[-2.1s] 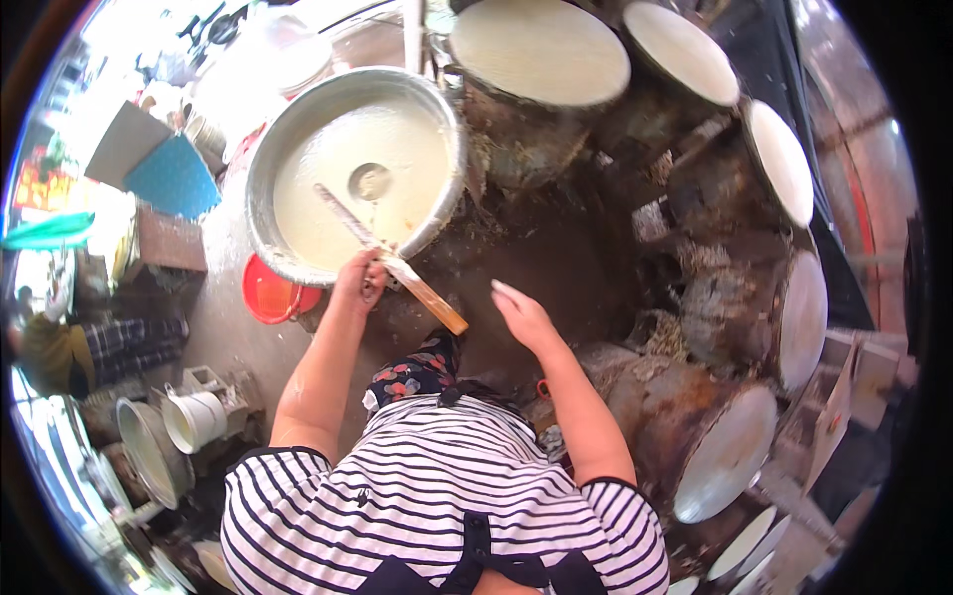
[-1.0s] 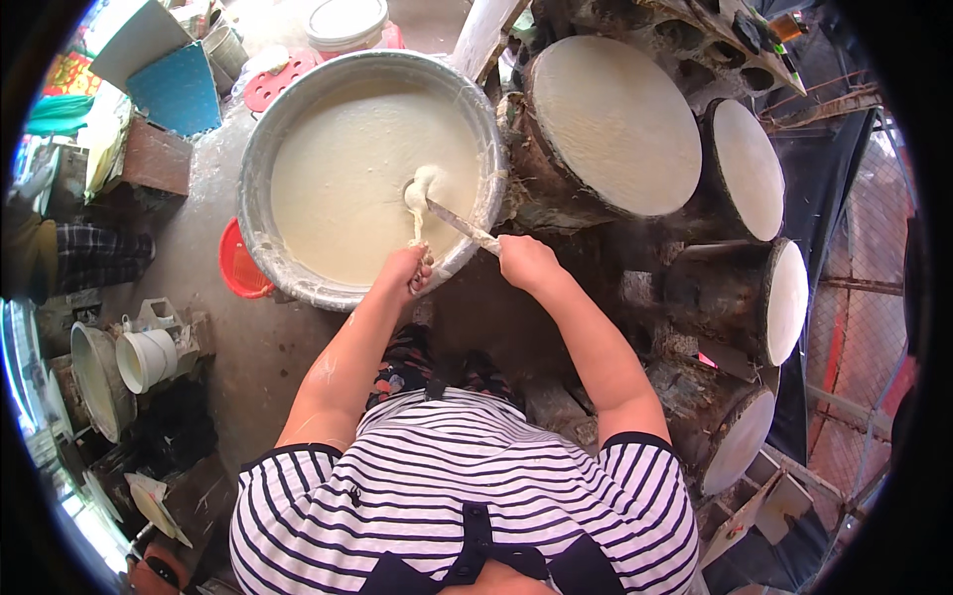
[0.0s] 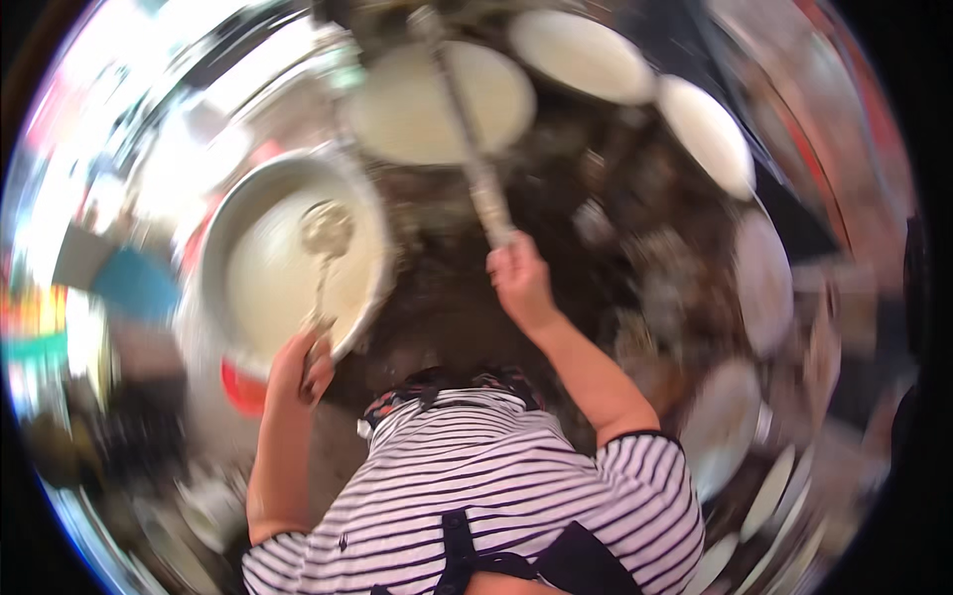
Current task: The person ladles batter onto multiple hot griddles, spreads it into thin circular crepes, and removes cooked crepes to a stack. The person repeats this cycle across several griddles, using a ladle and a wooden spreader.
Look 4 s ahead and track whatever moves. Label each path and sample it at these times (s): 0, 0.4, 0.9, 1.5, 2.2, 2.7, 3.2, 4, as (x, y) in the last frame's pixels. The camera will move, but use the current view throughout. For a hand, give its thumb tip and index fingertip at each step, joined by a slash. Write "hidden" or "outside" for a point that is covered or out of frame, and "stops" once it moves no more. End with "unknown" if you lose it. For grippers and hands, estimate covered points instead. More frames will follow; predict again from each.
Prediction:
metal ladle: (322, 283) (679, 302) (727, 470) (717, 460) (738, 440) (750, 422) (753, 405) (759, 381)
long spreader with wooden handle: (472, 156) (687, 410) (646, 500) (669, 476) (690, 475) (687, 482) (703, 458) (714, 470)
left hand: (316, 322)/(330, 323) (633, 302)/(630, 313) (711, 458)/(706, 454) (703, 433)/(715, 436) (713, 420)/(726, 418) (723, 415)/(720, 413) (728, 400)/(723, 400) (732, 383)/(726, 383)
right hand: (506, 245)/(504, 237) (647, 423)/(644, 420) (617, 489)/(614, 484) (642, 455)/(644, 461) (659, 461)/(661, 467) (664, 463)/(664, 467) (676, 447)/(676, 451) (685, 466)/(687, 469)

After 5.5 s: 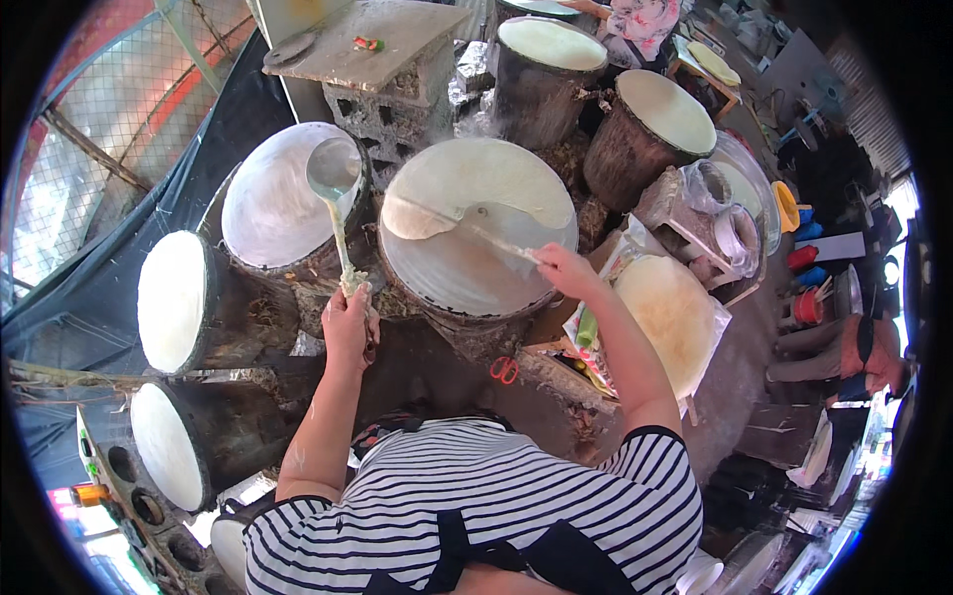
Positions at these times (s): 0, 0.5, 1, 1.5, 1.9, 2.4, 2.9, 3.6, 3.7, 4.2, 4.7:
metal ladle: (340, 238) (329, 250) (326, 272) (316, 265) (311, 270) (334, 279) (362, 284) (409, 293) (409, 294) (429, 288) (415, 285)
long spreader with wooden handle: (484, 238) (491, 228) (496, 249) (387, 284) (391, 293) (400, 304) (429, 324) (485, 323) (510, 309) (532, 294) (521, 296)
left hand: (365, 287)/(366, 292) (354, 300)/(357, 307) (349, 320)/(352, 327) (323, 321)/(324, 328) (317, 326)/(316, 335) (337, 335)/(338, 343) unknown
right hand: (541, 268)/(530, 256) (560, 249)/(547, 238) (564, 272)/(560, 253) (378, 310)/(369, 319) (383, 320)/(375, 328) (399, 335)/(388, 349) (434, 350)/(421, 367) (488, 360)/(486, 371) (519, 346)/(508, 365) (534, 338)/(536, 329) (544, 342)/(547, 340)

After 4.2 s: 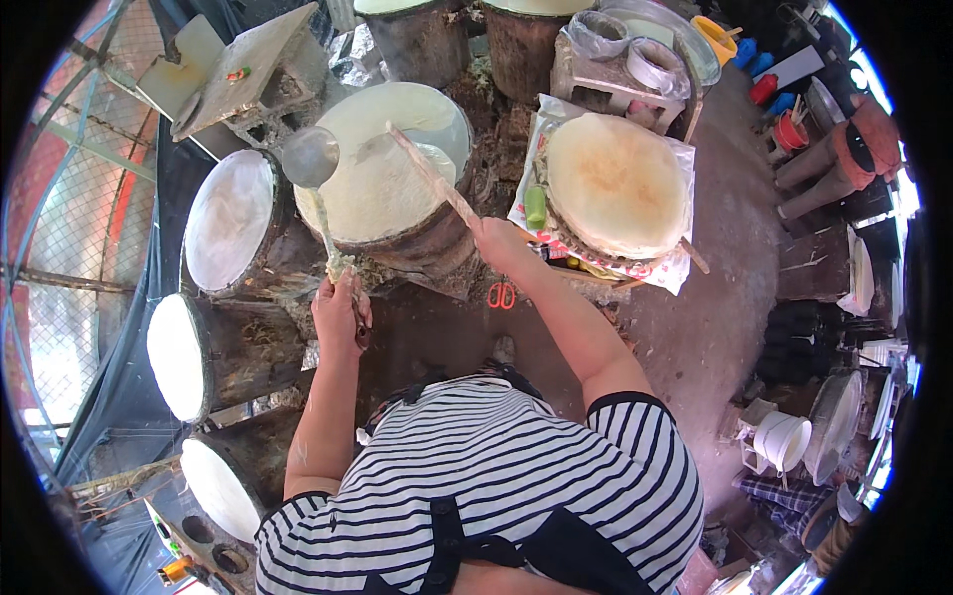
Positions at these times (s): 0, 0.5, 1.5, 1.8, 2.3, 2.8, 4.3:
metal ladle: (323, 223) (317, 228) (329, 204) (327, 210) (314, 221) (309, 215) (241, 252)
long spreader with wooden handle: (451, 198) (440, 203) (460, 162) (440, 168) (450, 179) (398, 178) (425, 149)
left hand: (347, 271)/(353, 280) (342, 269)/(346, 278) (348, 255)/(351, 264) (346, 256)/(350, 266) (334, 266)/(338, 275) (331, 256)/(335, 260) (247, 291)/(260, 293)
right hand: (473, 237)/(473, 229) (481, 236)/(487, 234) (477, 204)/(481, 178) (460, 206)/(460, 181) (455, 216)/(459, 190) (426, 212)/(421, 188) (448, 184)/(444, 171)

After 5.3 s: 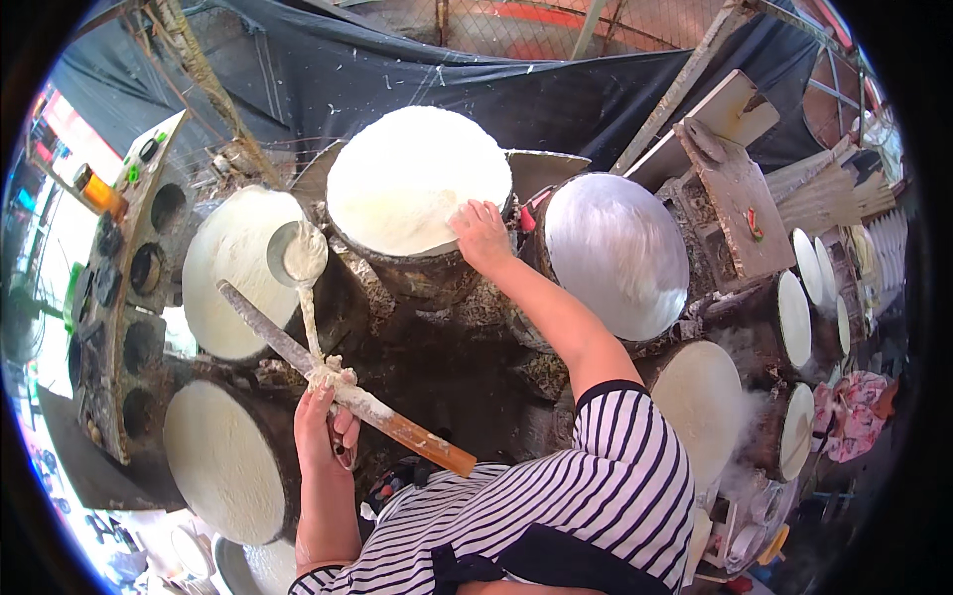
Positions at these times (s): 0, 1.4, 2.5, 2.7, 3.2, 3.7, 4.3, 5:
metal ladle: (308, 320) (569, 557) outside outside (331, 582) outside outside (512, 412)
long spreader with wooden handle: (345, 390) (527, 580) outside (322, 577) (318, 573) (295, 590) (279, 583) (626, 371)
thin round cooked crepe: (418, 180) (658, 576) hidden hidden hidden hidden hidden (684, 550)
left hand: (324, 382)/(335, 368) (526, 584)/(536, 576) outside outside (349, 580)/(358, 581) outside outside (460, 483)/(480, 486)
right hand: (462, 232)/(453, 221) outside outside (342, 571)/(345, 565) (331, 564)/(334, 558) (305, 575)/(307, 569) (301, 574)/(286, 579) (600, 416)/(595, 418)

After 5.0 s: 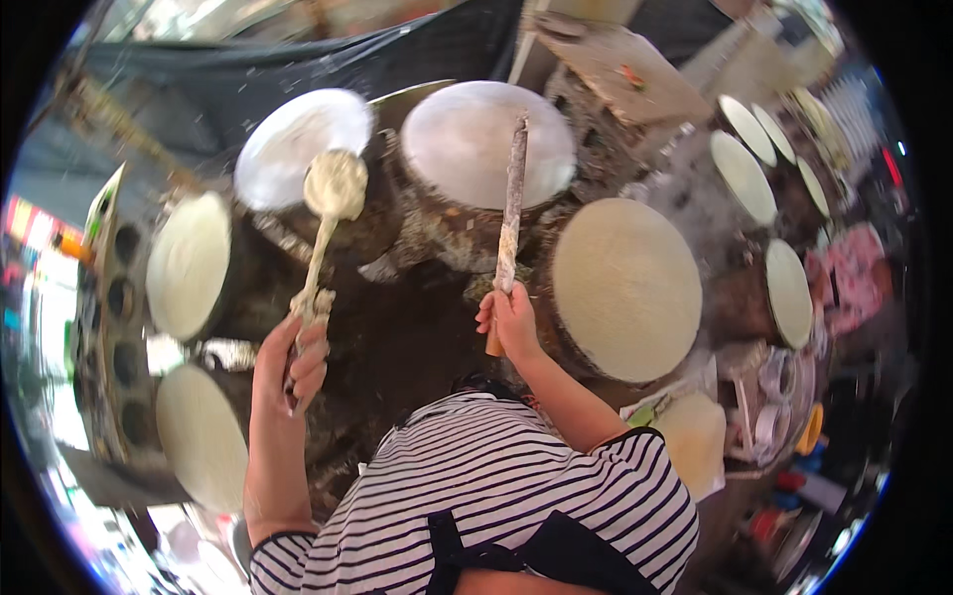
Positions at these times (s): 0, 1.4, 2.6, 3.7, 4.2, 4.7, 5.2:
metal ladle: (320, 250) (516, 137) (472, 102) (439, 100) (427, 102) (414, 101) (399, 104)
long spreader with wooden handle: (508, 238) (535, 196) (549, 187) (507, 150) (497, 142) (525, 150) (507, 147)
left hand: (294, 322)/(313, 325) (476, 165)/(484, 146) (454, 142)/(457, 145) (423, 140)/(427, 143) (415, 143)/(415, 150) (405, 142)/(407, 148) (395, 147)/(395, 156)
right hand: (496, 290)/(493, 294) (495, 235)/(511, 229) (526, 210)/(542, 205) (494, 182)/(505, 174) (489, 178)/(497, 170) (516, 177)/(528, 168) (520, 190)/(523, 178)

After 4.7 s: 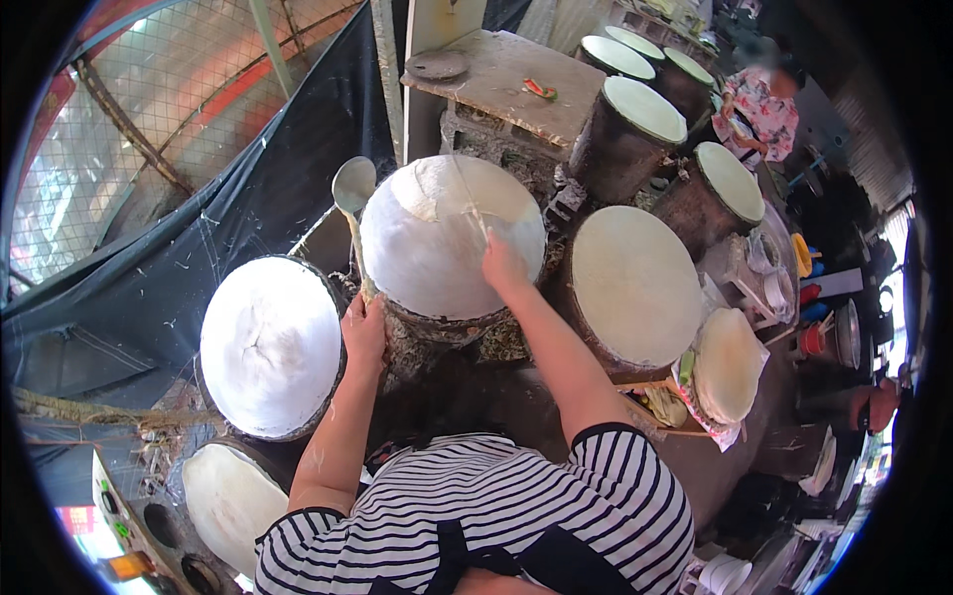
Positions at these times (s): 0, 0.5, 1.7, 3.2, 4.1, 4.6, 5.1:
metal ladle: (357, 245) (348, 260) (324, 286) (298, 309) (341, 311) (378, 319) (405, 318)
long spreader with wooden handle: (478, 220) (460, 227) (427, 208) (414, 335) (415, 331) (428, 340) (466, 337)
left hand: (381, 296)/(385, 299) (378, 310)/(382, 317) (359, 333)/(365, 340) (319, 361)/(324, 369) (359, 361)/(361, 371) (396, 368)/(399, 378) (423, 369)/(426, 379)
right hand: (488, 252)/(490, 235) (500, 262)/(491, 248) (485, 216)/(464, 209) (415, 362)/(401, 379) (423, 354)/(419, 375) (443, 365)/(443, 381) (484, 359)/(482, 383)

